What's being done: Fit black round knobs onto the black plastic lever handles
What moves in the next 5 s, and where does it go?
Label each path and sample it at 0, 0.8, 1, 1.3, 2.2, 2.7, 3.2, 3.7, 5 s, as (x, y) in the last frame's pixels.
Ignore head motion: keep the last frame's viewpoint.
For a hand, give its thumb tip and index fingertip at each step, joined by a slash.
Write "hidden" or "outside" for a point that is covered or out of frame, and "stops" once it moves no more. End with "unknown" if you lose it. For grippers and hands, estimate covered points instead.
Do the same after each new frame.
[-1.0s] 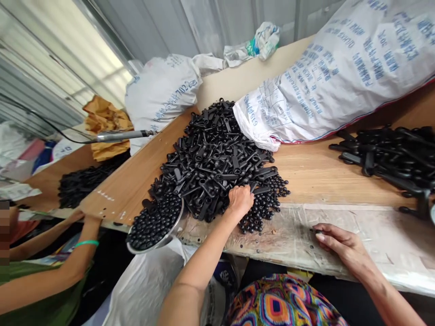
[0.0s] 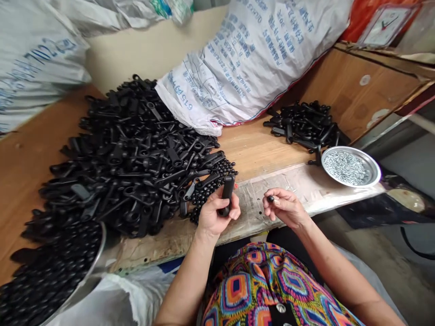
black plastic lever handle: (226, 195) (249, 192) (251, 194) (256, 194) (258, 195) (260, 198) (274, 202) (272, 207) hidden
left hand: (228, 203)/(235, 190) (258, 198)/(260, 194) (259, 199)/(261, 192) (261, 200)/(264, 195) (256, 201)/(260, 187) (257, 203)/(261, 189) (267, 207)/(270, 195) (269, 205)/(269, 205) unknown
right hand: (274, 202)/(267, 195) (274, 201)/(268, 199) (277, 204)/(272, 201) (280, 197)/(273, 193) (271, 189)/(266, 192) (272, 192)/(271, 196) (294, 177)/(287, 171) (269, 196)/(261, 185) (232, 213)/(236, 212)

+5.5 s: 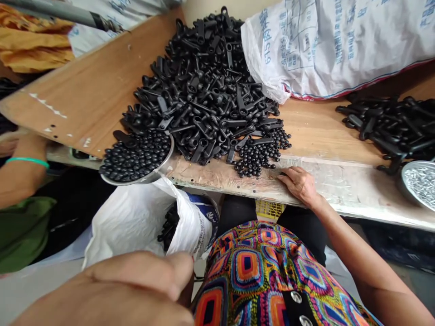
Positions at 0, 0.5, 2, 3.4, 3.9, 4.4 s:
black plastic lever handle: hidden hidden (272, 120) (304, 166) (301, 164) (308, 166)
black round knob: hidden hidden (299, 160) (325, 169) (318, 164) (319, 167)
right hand: (280, 177)/(280, 175) (283, 176)/(282, 174) (301, 163)/(295, 159) (330, 169)/(321, 167) (325, 165)/(318, 167) (327, 165)/(319, 169)

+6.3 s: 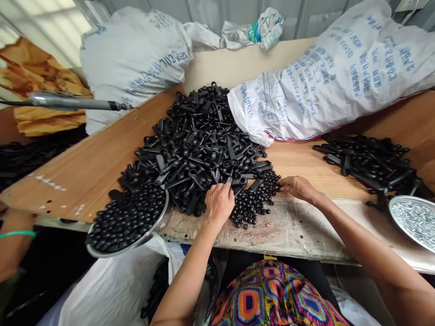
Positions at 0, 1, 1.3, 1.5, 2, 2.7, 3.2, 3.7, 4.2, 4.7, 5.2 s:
black plastic lever handle: (229, 182) (218, 183) (244, 191) (252, 202) (261, 221) (274, 218) (314, 234) (305, 230) (297, 225) hidden hidden
black round knob: hidden (282, 185) (284, 204) (287, 208) (281, 213) (284, 220) hidden hidden hidden hidden hidden
left hand: (230, 192)/(230, 188) (225, 189)/(223, 187) (249, 197)/(253, 191) (259, 201)/(263, 197) (265, 207)/(274, 209) (271, 216)/(279, 208) (318, 232)/(316, 210) (322, 230)/(320, 224) (306, 224)/(295, 202) (234, 210)/(230, 199) (221, 202)/(224, 196)

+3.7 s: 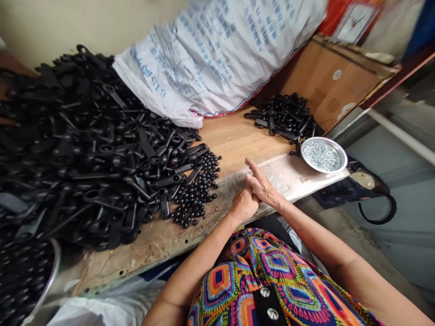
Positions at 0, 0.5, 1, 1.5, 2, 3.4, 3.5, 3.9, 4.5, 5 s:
black plastic lever handle: hidden hidden hidden hidden hidden (173, 218) (166, 218) (186, 203) (209, 212) (203, 225)
black round knob: hidden hidden hidden (220, 158) (226, 158) (218, 209) (216, 214) (219, 215) (230, 220) (223, 201)
left hand: (260, 193)/(260, 188) (241, 197)/(232, 179) (155, 223)/(151, 211) (148, 215)/(151, 206) (191, 156)/(198, 147) (148, 246)/(166, 213) (165, 224)/(165, 209) (190, 198)/(194, 196) (218, 233)/(218, 220) (204, 218)/(211, 202)
right hand: (247, 178)/(245, 161) (256, 198)/(249, 193) (284, 109)/(289, 99) (224, 162)/(222, 161) (225, 160)/(225, 160) (225, 210)/(212, 205) (222, 215)/(213, 211) (221, 215)/(213, 213) (232, 225)/(229, 223) (224, 197)/(220, 198)

